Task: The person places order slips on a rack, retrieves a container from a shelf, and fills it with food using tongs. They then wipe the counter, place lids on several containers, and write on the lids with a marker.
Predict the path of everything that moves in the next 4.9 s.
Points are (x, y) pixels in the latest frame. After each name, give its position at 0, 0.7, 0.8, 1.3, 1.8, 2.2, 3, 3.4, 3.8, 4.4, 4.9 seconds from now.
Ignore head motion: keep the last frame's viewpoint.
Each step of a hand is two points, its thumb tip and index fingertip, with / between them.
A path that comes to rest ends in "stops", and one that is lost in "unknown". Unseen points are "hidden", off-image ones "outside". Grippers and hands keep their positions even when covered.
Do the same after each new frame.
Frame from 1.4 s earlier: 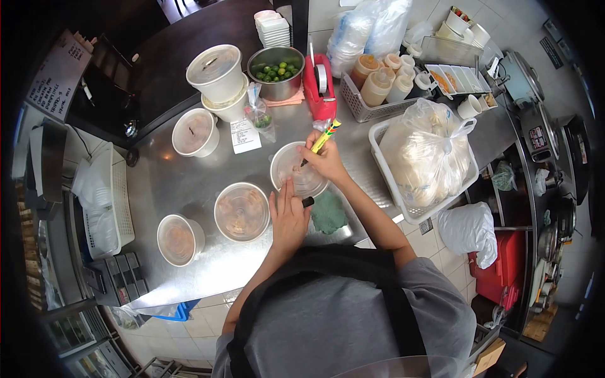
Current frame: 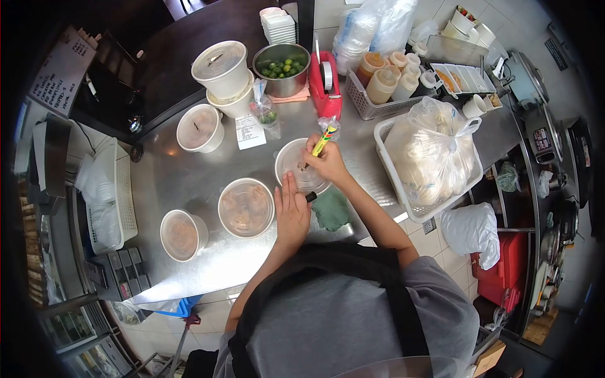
yellow marker: (321, 144) (325, 140) (328, 138) (327, 139) (328, 137) (337, 132) (246, 192) (245, 198) (251, 191) stops
black marker cap: (310, 198) (311, 197) (311, 197) (311, 197) (311, 197) (236, 209) (230, 241) stops
left hand: (308, 204)/(301, 195) (308, 204)/(300, 193) (308, 205)/(300, 193) (308, 204)/(301, 194) (308, 204)/(301, 194) (249, 211)/(233, 202) (244, 235)/(241, 233) stops
right hand: (303, 152)/(312, 154) (307, 148)/(315, 150) (309, 147)/(317, 149) (309, 148)/(318, 150) (311, 146)/(318, 147) (311, 135)/(319, 139) (235, 213)/(244, 208) (236, 215)/(245, 211) (240, 211)/(249, 206) (242, 207)/(251, 205) (243, 203)/(252, 202)

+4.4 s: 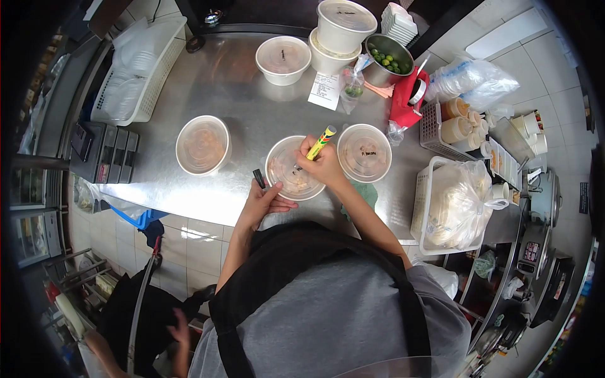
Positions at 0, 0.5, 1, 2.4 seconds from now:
yellow marker: (318, 146) (320, 144) (322, 144) (253, 127)
black marker cap: (259, 180) (259, 180) (260, 179) (168, 181)
white lidded food container: (203, 146) (203, 146) (203, 146) (212, 162)
left hand: (280, 181)/(272, 178) (280, 181)/(271, 179) (280, 181)/(272, 182) (188, 178)/(178, 183)
right hand: (297, 154)/(309, 157) (300, 150)/(311, 154) (302, 149)/(313, 155) (229, 127)/(229, 132)

